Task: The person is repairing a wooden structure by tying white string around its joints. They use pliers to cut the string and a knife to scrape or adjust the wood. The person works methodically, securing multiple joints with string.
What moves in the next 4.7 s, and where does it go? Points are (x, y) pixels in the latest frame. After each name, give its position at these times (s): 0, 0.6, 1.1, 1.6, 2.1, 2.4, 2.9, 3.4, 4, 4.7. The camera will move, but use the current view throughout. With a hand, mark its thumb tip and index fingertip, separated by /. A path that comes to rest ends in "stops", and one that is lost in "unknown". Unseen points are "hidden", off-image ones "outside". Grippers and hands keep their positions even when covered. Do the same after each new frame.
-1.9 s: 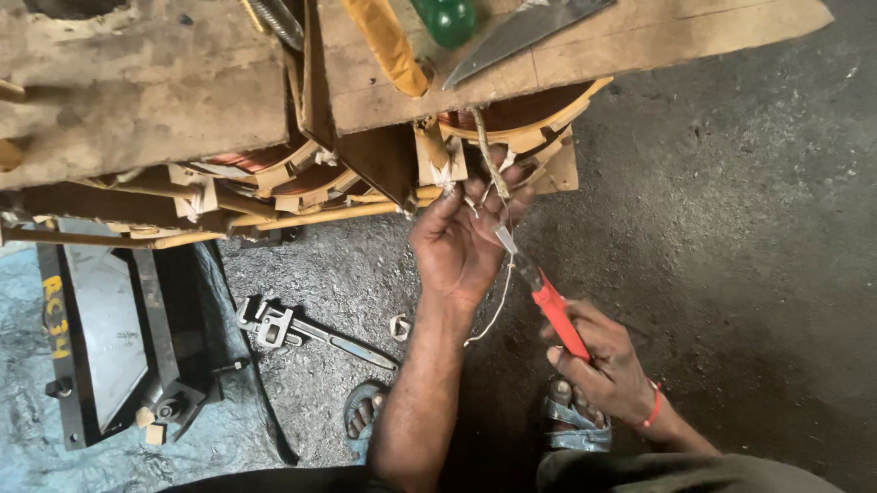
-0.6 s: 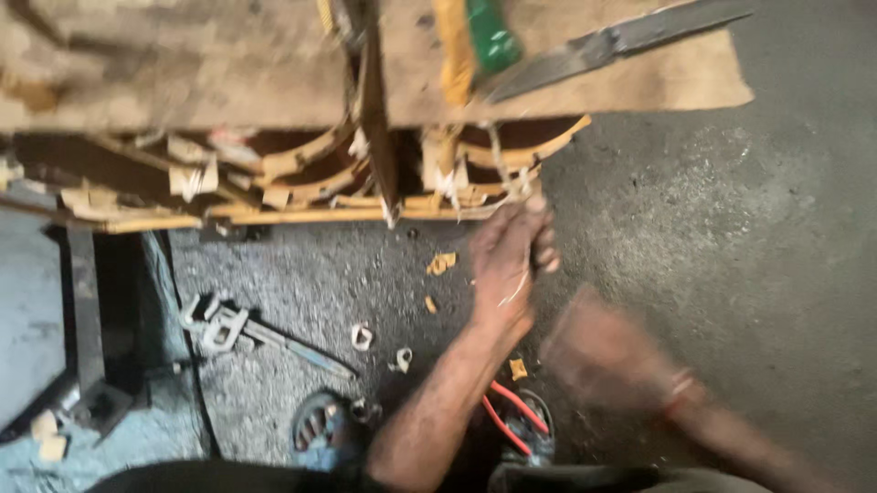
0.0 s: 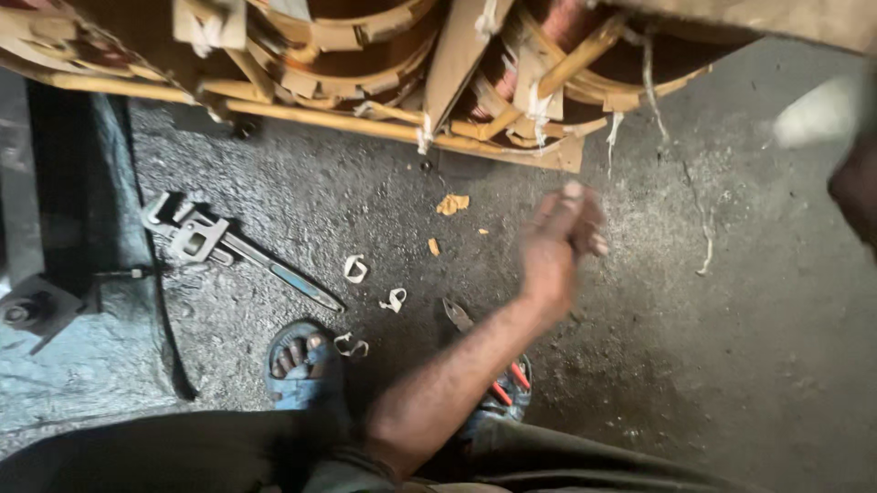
flat steel knife: (706, 156) (591, 225) (608, 189) (597, 177) (583, 170) (588, 169) (593, 171) (597, 181) (592, 183) (608, 186)
left hand: (582, 201)/(587, 189) (547, 170)/(537, 153) (542, 172)/(543, 141) (527, 159)/(532, 140) (542, 167)/(550, 145) (544, 175)/(548, 148) (547, 172)/(549, 150) (544, 172)/(546, 151) (557, 177)/(559, 160) (554, 175)/(555, 154)
right hand: (780, 253)/(804, 200) (615, 246)/(619, 231) (635, 205)/(635, 204) (619, 191)/(618, 188) (610, 188)/(610, 176) (616, 188)/(618, 183) (617, 197)/(619, 188) (620, 197)/(620, 191) (616, 198)/(616, 189) (616, 202)/(618, 181)

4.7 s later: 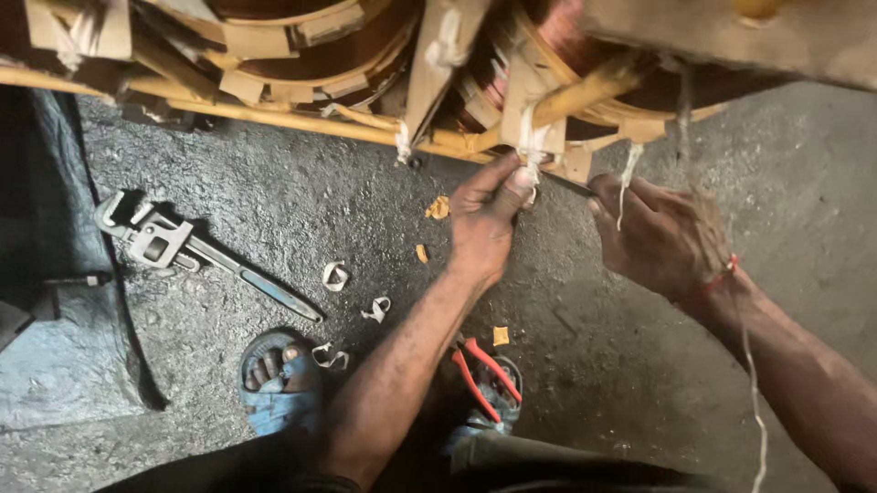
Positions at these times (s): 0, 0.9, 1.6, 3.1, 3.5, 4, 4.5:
flat steel knife: (578, 188) (554, 177) (593, 171) hidden hidden (553, 168) (558, 172)
left hand: (523, 171)/(524, 148) (539, 201)/(540, 152) (518, 163)/(525, 143) (517, 167)/(524, 147) (518, 171)/(527, 157) stops
right hand: (588, 201)/(590, 178) (581, 201)/(577, 178) (631, 180)/(604, 166) (582, 159)/(566, 152) (580, 176)/(566, 163) (576, 176)/(564, 153) (584, 184)/(575, 168)

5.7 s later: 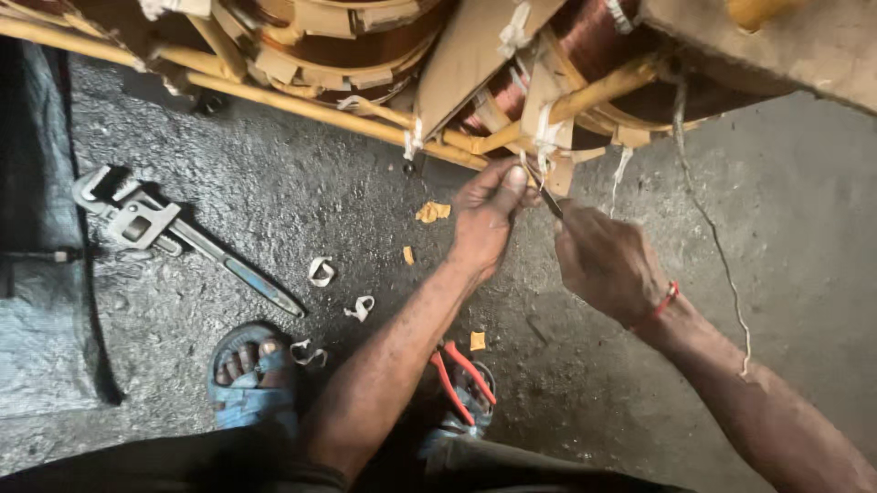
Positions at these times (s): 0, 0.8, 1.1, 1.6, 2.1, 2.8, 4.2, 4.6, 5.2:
flat steel knife: (552, 205) (582, 190) (557, 198) (547, 182) (597, 195) (602, 155) hidden hidden hidden
left hand: (523, 161)/(533, 149) (516, 172)/(531, 161) (520, 169)/(534, 159) (517, 164)/(533, 168) (534, 175)/(536, 159) (539, 175)/(543, 163) (531, 174)/(540, 163) (536, 142)/(528, 131) (571, 177)/(573, 135)
right hand: (563, 216)/(549, 192) (589, 222)/(588, 205) (571, 221)/(573, 211) (568, 223)/(561, 199) (586, 202)/(588, 189) (583, 174)/(575, 155) (578, 191)/(564, 165) (585, 175)/(585, 150) (578, 186)/(604, 161)

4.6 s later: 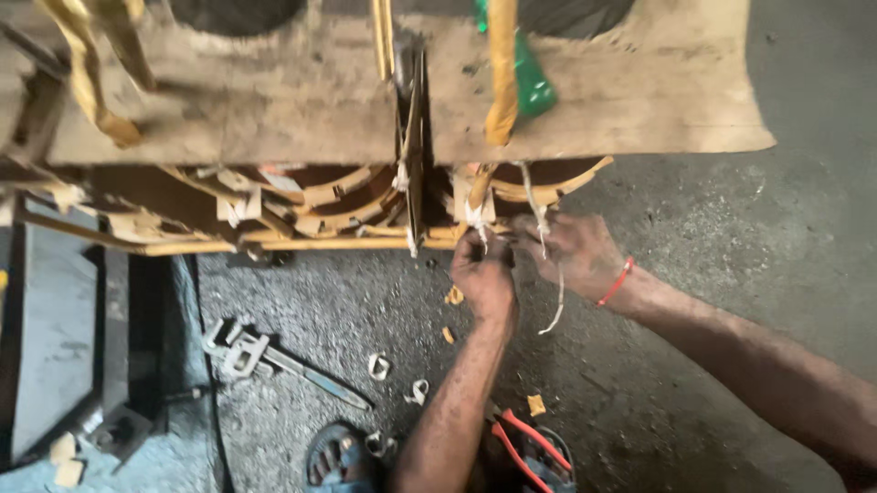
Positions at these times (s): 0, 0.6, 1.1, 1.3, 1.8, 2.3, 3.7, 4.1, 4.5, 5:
left hand: (500, 235)/(493, 230) (524, 252)/(518, 224) (515, 233)/(518, 229) (505, 229)/(504, 222) (503, 239)/(510, 235) (502, 239)/(507, 239) (487, 260)/(483, 253) stops
right hand: (526, 248)/(516, 233) (533, 256)/(536, 235) (522, 294)/(520, 275) (523, 290)/(517, 278) (526, 249)/(539, 240) (517, 241)/(510, 224) (508, 264)/(519, 261) (500, 255)/(505, 238) (507, 248)/(498, 231) (492, 243)/(490, 237)

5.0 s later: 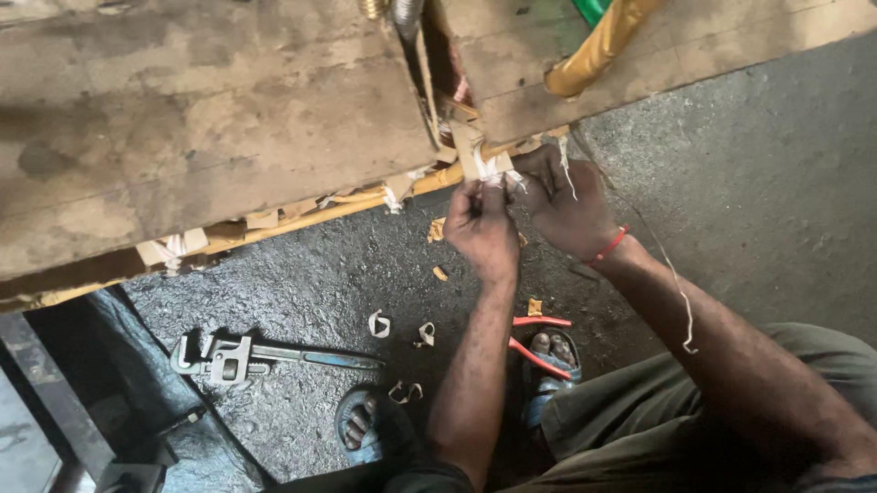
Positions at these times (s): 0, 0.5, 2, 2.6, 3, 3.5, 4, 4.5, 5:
left hand: (493, 183)/(495, 177) (479, 180)/(491, 174) (494, 195)/(497, 189) (488, 202)/(486, 195) (495, 197)/(491, 192) (493, 191)/(491, 186) (485, 191)/(487, 181) stops
right hand: (515, 176)/(512, 168) (507, 187)/(511, 177) (525, 192)/(520, 165) (519, 203)/(512, 181) (522, 195)/(514, 186) (514, 190)/(514, 189) (506, 198)/(514, 186) (500, 178)/(504, 169) (500, 200)/(506, 176)

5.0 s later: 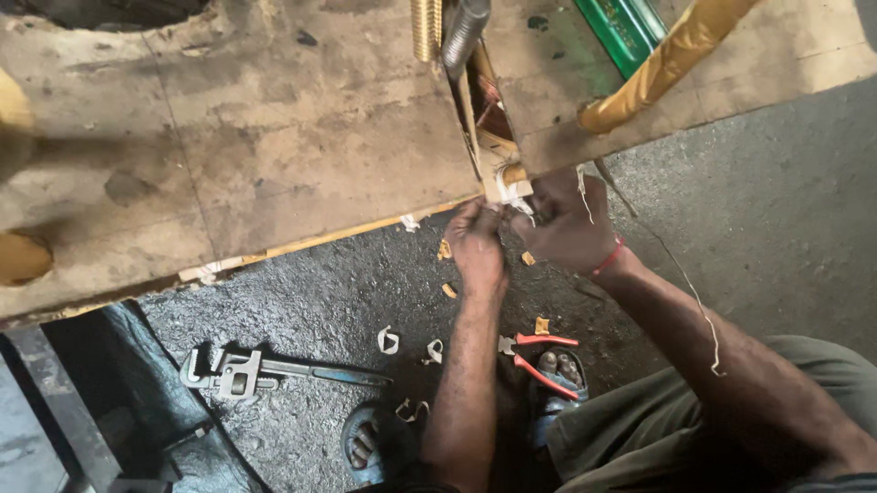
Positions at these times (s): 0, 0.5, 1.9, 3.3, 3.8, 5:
flat steel knife: hidden (515, 301) hidden (553, 224) (562, 220) (744, 4)
left hand: (495, 204)/(501, 196) (495, 201)/(500, 195) (503, 206)/(505, 200) (500, 196)/(499, 194) (516, 202)/(508, 190) (480, 192)/(472, 175)
right hand: (512, 212)/(519, 189) (526, 265)/(525, 263) (536, 202)/(538, 190) (528, 202)/(521, 189) (535, 193)/(523, 191) (710, 6)/outside

